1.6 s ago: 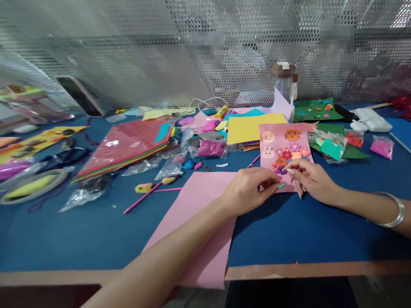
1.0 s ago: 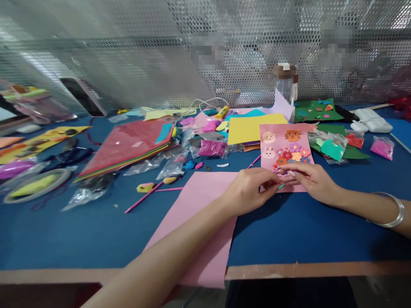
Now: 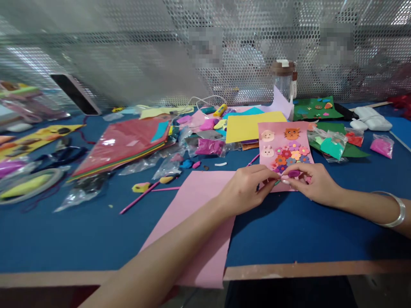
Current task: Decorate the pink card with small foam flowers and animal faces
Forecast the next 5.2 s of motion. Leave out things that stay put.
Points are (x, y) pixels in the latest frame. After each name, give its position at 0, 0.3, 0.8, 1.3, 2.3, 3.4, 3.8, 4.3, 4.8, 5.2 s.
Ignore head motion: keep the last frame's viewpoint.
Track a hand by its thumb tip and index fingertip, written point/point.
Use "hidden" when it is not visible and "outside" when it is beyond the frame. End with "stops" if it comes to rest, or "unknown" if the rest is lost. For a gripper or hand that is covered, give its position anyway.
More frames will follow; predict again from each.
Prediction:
black smartphone: (344, 111) (344, 111) (344, 111) (344, 111) (344, 111) (341, 106) (341, 101) (338, 100) (337, 109) (330, 106)
magenta clay lump: (307, 179) (298, 173) (296, 176) (295, 179) (354, 105) hidden hidden hidden hidden hidden
left hand: (273, 180)/(281, 180) (271, 179)/(280, 176) (279, 182)/(277, 181) (276, 179)/(278, 180) (269, 179)/(276, 179) (267, 184)/(273, 184) stops
right hand: (285, 180)/(282, 178) (285, 176)/(285, 183) (286, 180)/(295, 190) (284, 183)/(285, 186) (352, 116)/(350, 110) (336, 117)/(350, 106) (339, 121)/(354, 98) (338, 121)/(353, 99) (332, 109)/(345, 109) (324, 117)/(340, 109)

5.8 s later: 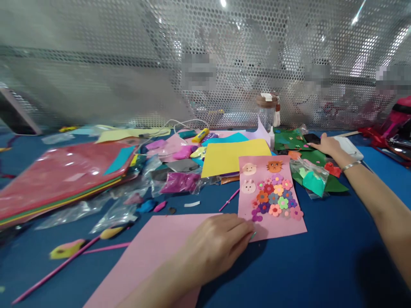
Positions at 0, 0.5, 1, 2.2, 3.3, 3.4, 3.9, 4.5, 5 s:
pink clay lump: hidden hidden hidden hidden hidden hidden hidden (305, 248) (292, 246)
magenta clay lump: hidden hidden (325, 138) hidden hidden hidden (291, 239) hidden hidden
left hand: (251, 231)/(255, 234) (250, 224)/(259, 220) (254, 217)/(254, 214) (259, 219)/(263, 214) (260, 249)/(265, 222) (260, 249)/(263, 223) (262, 241)/(265, 237) (279, 246)/(287, 235) (279, 256)/(285, 242)
right hand: (309, 144)/(323, 139) (318, 141)/(325, 138) (322, 139)/(317, 140) (285, 281)/(279, 274) (283, 278)/(279, 273) (284, 275)/(278, 271) (275, 250)/(278, 251) (287, 221)/(283, 258) (291, 225)/(263, 214)

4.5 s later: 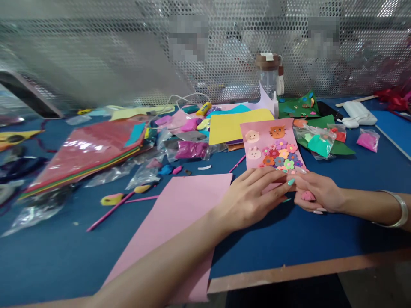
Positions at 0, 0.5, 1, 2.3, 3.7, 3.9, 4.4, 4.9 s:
pink clay lump: (308, 196) (295, 194) hidden (289, 193) (289, 181) (290, 182) stops
left hand: (284, 197)/(291, 187) (284, 202)/(289, 192) (291, 204)/(286, 202) (281, 208)/(273, 211) (277, 197)/(274, 194) (279, 198)/(265, 197) (273, 189)/(265, 191) (269, 187)/(261, 194)
right hand: (291, 175)/(287, 205) (294, 174)/(268, 172) (279, 204)/(270, 173) (279, 205)/(290, 217) (277, 189)/(285, 201) (279, 192)/(287, 200) (280, 198)/(283, 202) (284, 197)/(292, 198)

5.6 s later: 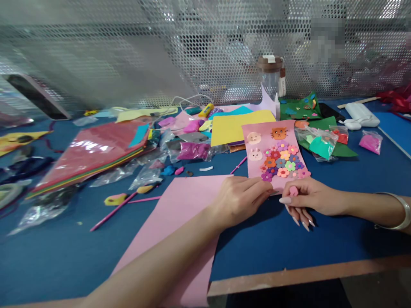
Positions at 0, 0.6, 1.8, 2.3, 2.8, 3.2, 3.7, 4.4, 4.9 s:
pink clay lump: (293, 192) hidden (294, 202) stops
left hand: (272, 190)/(269, 192) (263, 178)/(265, 178) (250, 186)/(266, 176) (261, 191)/(268, 184) (252, 189)/(260, 176) (258, 193)/(266, 181) (259, 191)/(268, 176) (269, 193)/(270, 180) (264, 188)/(274, 177)
right hand: (278, 199)/(288, 207) (283, 193)/(296, 214) (280, 213)/(294, 220) (279, 214)/(295, 220) (279, 215)/(294, 220) stops

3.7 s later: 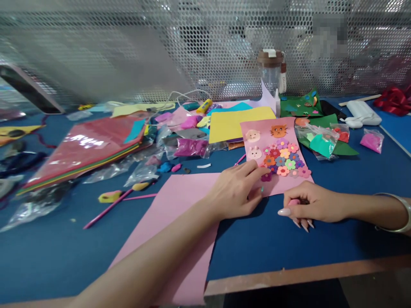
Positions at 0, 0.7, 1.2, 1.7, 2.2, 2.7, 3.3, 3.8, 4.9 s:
left hand: (258, 189)/(268, 174) (269, 192)/(269, 178) (264, 186)/(273, 175) (259, 182)/(273, 176) (263, 188)/(271, 187) (263, 181)/(270, 173) (267, 184)/(269, 177) (265, 182)/(269, 177) (268, 185)/(268, 182)

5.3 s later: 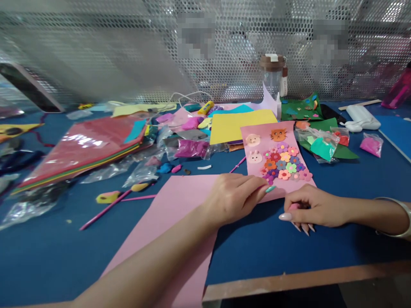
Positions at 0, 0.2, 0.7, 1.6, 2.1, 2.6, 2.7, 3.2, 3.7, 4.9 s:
pink clay lump: (294, 208) (294, 208) (295, 208) (294, 207) (294, 208) (294, 208) (294, 208) (294, 208) (294, 208) (294, 196)
left hand: (267, 188)/(266, 187) (262, 186)/(272, 177) (270, 188)/(265, 187) (269, 190)/(271, 187) (269, 188)/(270, 184) (268, 184)/(270, 177) (269, 185)/(270, 179) (271, 187)/(264, 188) (269, 189)/(258, 194) (274, 197)/(257, 196)
right hand: (281, 222)/(293, 225) (281, 222)/(293, 225) (281, 223)/(293, 225) (281, 221)/(292, 225) (281, 223)/(294, 225) (281, 222)/(294, 225) (281, 222)/(294, 224) (281, 222)/(292, 225) (281, 222)/(292, 225) (284, 185)/(295, 210)

